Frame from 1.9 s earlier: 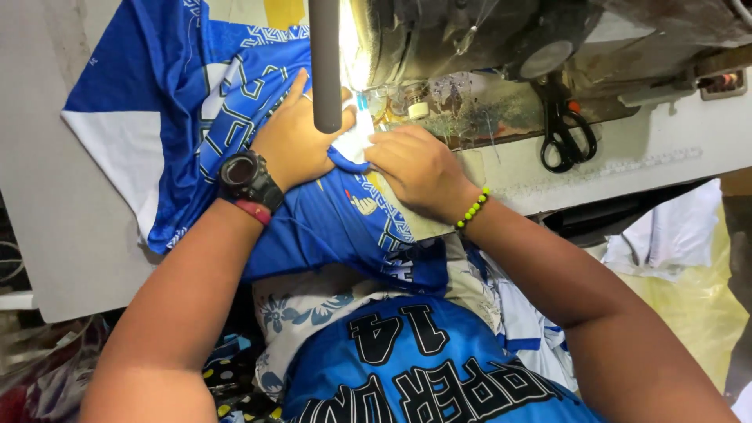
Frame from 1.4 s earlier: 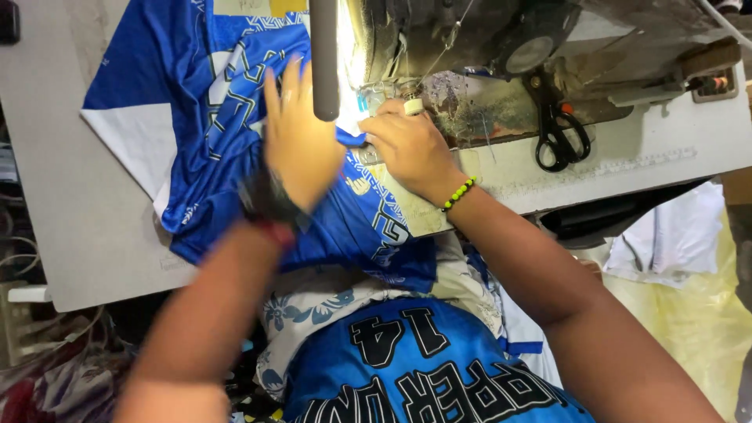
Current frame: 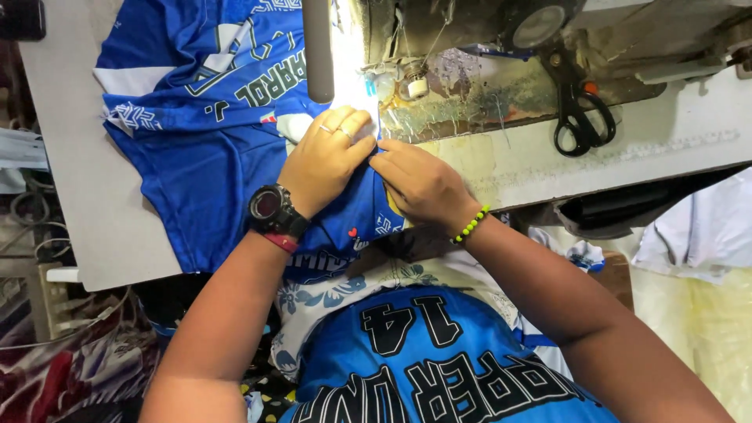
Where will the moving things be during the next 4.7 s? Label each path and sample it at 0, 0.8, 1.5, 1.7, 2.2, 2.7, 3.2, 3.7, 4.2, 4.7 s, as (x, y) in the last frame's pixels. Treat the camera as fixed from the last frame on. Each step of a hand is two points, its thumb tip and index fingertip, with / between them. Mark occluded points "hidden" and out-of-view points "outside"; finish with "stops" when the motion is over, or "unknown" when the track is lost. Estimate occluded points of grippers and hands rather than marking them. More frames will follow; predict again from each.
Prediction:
blue and white jersey: (241, 129) (236, 130) (237, 129) (231, 133) (233, 165) (229, 157) (240, 141) (239, 134) (241, 134) (214, 120)
left hand: (372, 141)/(376, 133) (367, 137)/(373, 129) (359, 109)/(366, 103) (355, 111)/(362, 104) (322, 150)/(323, 166) (353, 190)/(347, 203) (366, 192)/(376, 189) (375, 197)/(376, 187) (353, 180)/(357, 182) (260, 87)/(260, 79)
right hand: (375, 171)/(366, 160) (374, 166)/(370, 158) (373, 160)/(368, 136) (375, 159)/(368, 141) (372, 178)/(373, 158) (369, 205)/(376, 189) (389, 197)/(391, 153) (397, 216)/(391, 159) (393, 195)/(379, 148) (322, 153)/(304, 136)

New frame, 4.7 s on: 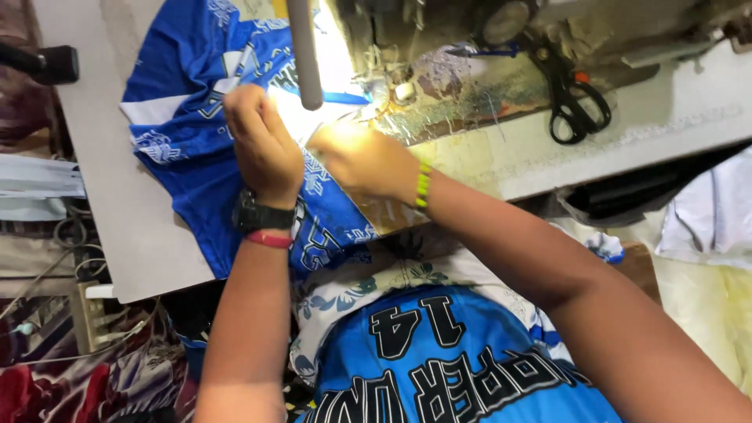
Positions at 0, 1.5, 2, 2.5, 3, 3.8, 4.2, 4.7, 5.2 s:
blue and white jersey: (229, 135) (247, 140) (246, 142) (243, 145) (239, 145) (243, 136) stops
left hand: (268, 102)/(268, 95) (374, 152)/(379, 143) (370, 157)/(379, 144) (368, 156)/(378, 142) (360, 137)/(369, 126) (353, 132)/(353, 129) (367, 134)/(360, 132) (370, 143)/(366, 144) (368, 145)/(376, 139)
right hand: (329, 159)/(311, 145) (379, 172)/(371, 169) (379, 176)/(376, 169) (378, 170)/(376, 167) (372, 147)/(369, 148) (363, 133)/(360, 122) (363, 134)/(367, 120) (369, 137)/(367, 136) (386, 162)/(384, 157)

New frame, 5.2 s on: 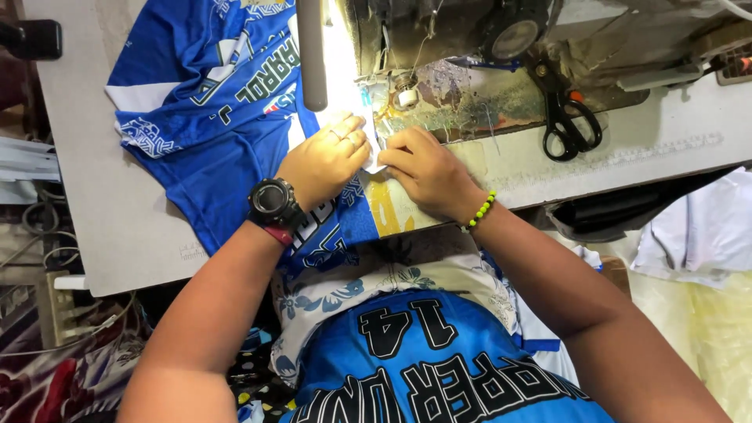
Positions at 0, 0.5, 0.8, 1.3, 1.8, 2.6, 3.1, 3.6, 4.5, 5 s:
blue and white jersey: (235, 132) (233, 131) (234, 131) (231, 127) (237, 126) (237, 118) (235, 121) (240, 132) (152, 199) (135, 212)
small blue thread snips: (486, 63) (486, 63) (486, 63) (486, 63) (486, 63) (486, 63) (486, 63) (486, 63) (465, 61) (305, 170)
left hand: (364, 148)/(372, 143) (367, 153)/(372, 146) (367, 169)/(373, 150) (362, 140)/(363, 126) (372, 122)/(370, 115) (365, 114)/(359, 113) (352, 112)/(351, 105) (353, 116)/(350, 109) (250, 152)/(207, 121) (253, 176)/(205, 150)
right hand: (381, 167)/(379, 162) (383, 181)/(376, 175) (377, 177)/(369, 172) (375, 139)/(364, 138) (378, 120)/(376, 114) (383, 139)/(383, 119) (605, 111)/(619, 90) unknown

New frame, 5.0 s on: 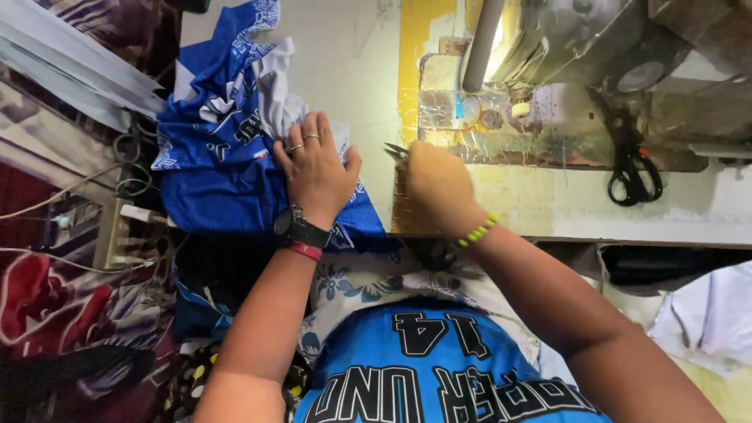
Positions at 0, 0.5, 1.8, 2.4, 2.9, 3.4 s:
blue and white jersey: (247, 153) (251, 146) (626, 219) (611, 289) (620, 268) (530, 332)
small blue thread snips: (402, 154) (572, 125) hidden hidden (689, 145) (689, 145)
left hand: (352, 149)/(321, 115) (319, 150)/(301, 112) (597, 171)/(536, 161) (656, 262)/(709, 165) unknown
right hand: (410, 164)/(419, 167) (566, 141)/(575, 139) outside (663, 220)/(686, 165) (701, 208)/(680, 167) (667, 383)/(582, 347)

